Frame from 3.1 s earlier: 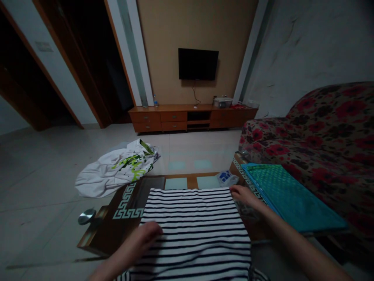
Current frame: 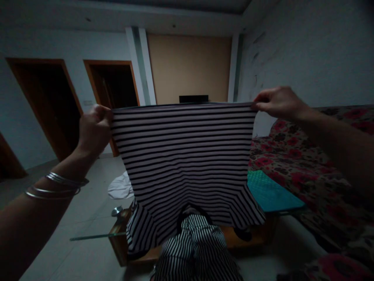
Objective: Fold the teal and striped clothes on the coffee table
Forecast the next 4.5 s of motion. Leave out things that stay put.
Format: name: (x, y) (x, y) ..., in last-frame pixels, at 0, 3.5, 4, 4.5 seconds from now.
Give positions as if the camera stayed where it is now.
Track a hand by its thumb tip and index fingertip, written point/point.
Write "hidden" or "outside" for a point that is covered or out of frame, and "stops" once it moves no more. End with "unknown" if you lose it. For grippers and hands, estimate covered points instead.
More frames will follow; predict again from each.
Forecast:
black and white striped shirt: (187, 164) (180, 188) (187, 195) (196, 198)
left hand: (114, 116)/(117, 118) (191, 155)/(192, 156) (213, 168)/(215, 168) (194, 173)/(196, 171)

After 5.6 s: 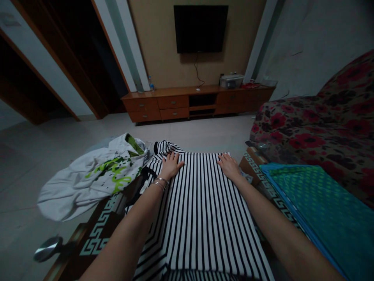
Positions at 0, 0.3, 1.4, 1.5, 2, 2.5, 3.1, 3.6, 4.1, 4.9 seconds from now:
black and white striped shirt: (196, 207) (196, 207) (184, 244) (185, 240) (184, 253) (185, 248) (185, 246) (184, 255) (182, 234) (184, 249)
left hand: (182, 161)/(178, 153) (174, 163)/(170, 154) outside outside outside outside outside outside (114, 240)/(111, 226) (116, 239)/(127, 217)
right hand: (219, 162)/(219, 156) (221, 162)/(220, 157) outside outside outside outside outside outside outside/(277, 272) (273, 244)/(269, 227)

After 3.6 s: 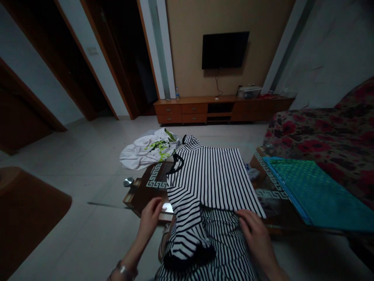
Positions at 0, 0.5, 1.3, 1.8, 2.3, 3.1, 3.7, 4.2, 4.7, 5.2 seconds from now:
black and white striped shirt: (207, 179) (205, 177) (205, 184) (199, 168) (196, 165) (195, 162) stops
left hand: (162, 204)/(164, 201) (165, 178)/(163, 172) (170, 173)/(174, 166) (188, 161)/(185, 154) (188, 158)/(186, 151) (188, 157)/(185, 151) (186, 155)/(184, 151) stops
right hand: (242, 221)/(236, 215) (254, 204)/(259, 203) (258, 186)/(258, 181) (203, 141)/(203, 143) (197, 132)/(199, 131) (194, 130)/(196, 130) (196, 131)/(196, 130) (195, 132)/(197, 131) (191, 133)/(191, 132) (191, 132)/(190, 133)

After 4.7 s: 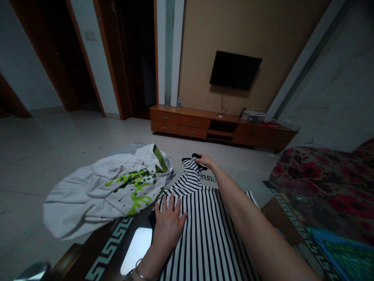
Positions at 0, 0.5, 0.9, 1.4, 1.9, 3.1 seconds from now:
black and white striped shirt: (203, 233) (204, 233) (204, 233) (204, 233) (206, 234) outside
left hand: (183, 213)/(180, 199) (183, 212)/(180, 199) (183, 212)/(181, 199) (183, 213)/(181, 199) (183, 212)/(180, 199) outside
right hand: (195, 161)/(195, 160) (196, 160)/(193, 160) (196, 173)/(195, 168) (195, 171)/(194, 166) (207, 166)/(209, 164) outside

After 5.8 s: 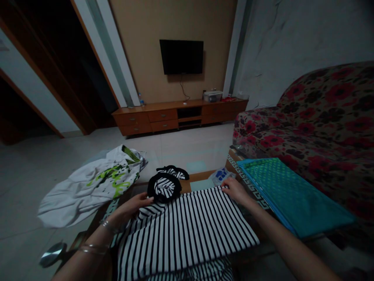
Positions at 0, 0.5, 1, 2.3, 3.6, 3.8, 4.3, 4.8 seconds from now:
black and white striped shirt: (182, 228) (183, 227) (183, 229) (179, 221) outside outside (197, 207) (191, 206)
left hand: (154, 198)/(155, 194) (160, 180)/(161, 178) (170, 196)/(176, 197) (159, 192)/(159, 193) outside (127, 251)/(127, 253) (178, 175)/(183, 173) (146, 202)/(146, 194)
right hand: (224, 188)/(222, 188) (223, 191)/(224, 190) (225, 193)/(225, 192) (241, 186)/(239, 184) outside (248, 234)/(242, 229) (234, 185)/(229, 182) (215, 203)/(211, 197)

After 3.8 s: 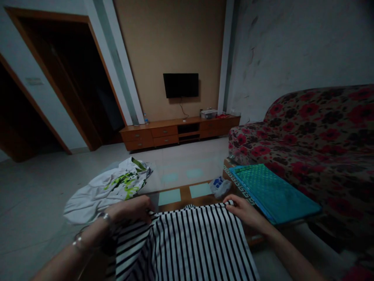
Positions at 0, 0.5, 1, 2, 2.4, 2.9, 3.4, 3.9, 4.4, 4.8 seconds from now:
black and white striped shirt: (184, 242) (196, 205) (191, 202) (191, 233) (183, 234) (183, 233) (181, 231) (184, 228) (180, 226) (184, 226)
left hand: (147, 219)/(147, 221) (180, 177)/(184, 176) (155, 197)/(155, 193) (138, 257)/(134, 241) (150, 234)/(155, 220) (154, 232)/(158, 225) (152, 234)/(158, 227) stops
right hand: (227, 207)/(224, 205) (225, 185)/(221, 183) (210, 200)/(207, 195) (231, 258)/(221, 258) (167, 196)/(164, 194) (186, 180)/(188, 177) (170, 188)/(170, 186) (181, 179)/(184, 181) (160, 171)/(162, 174) (175, 185)/(173, 182)

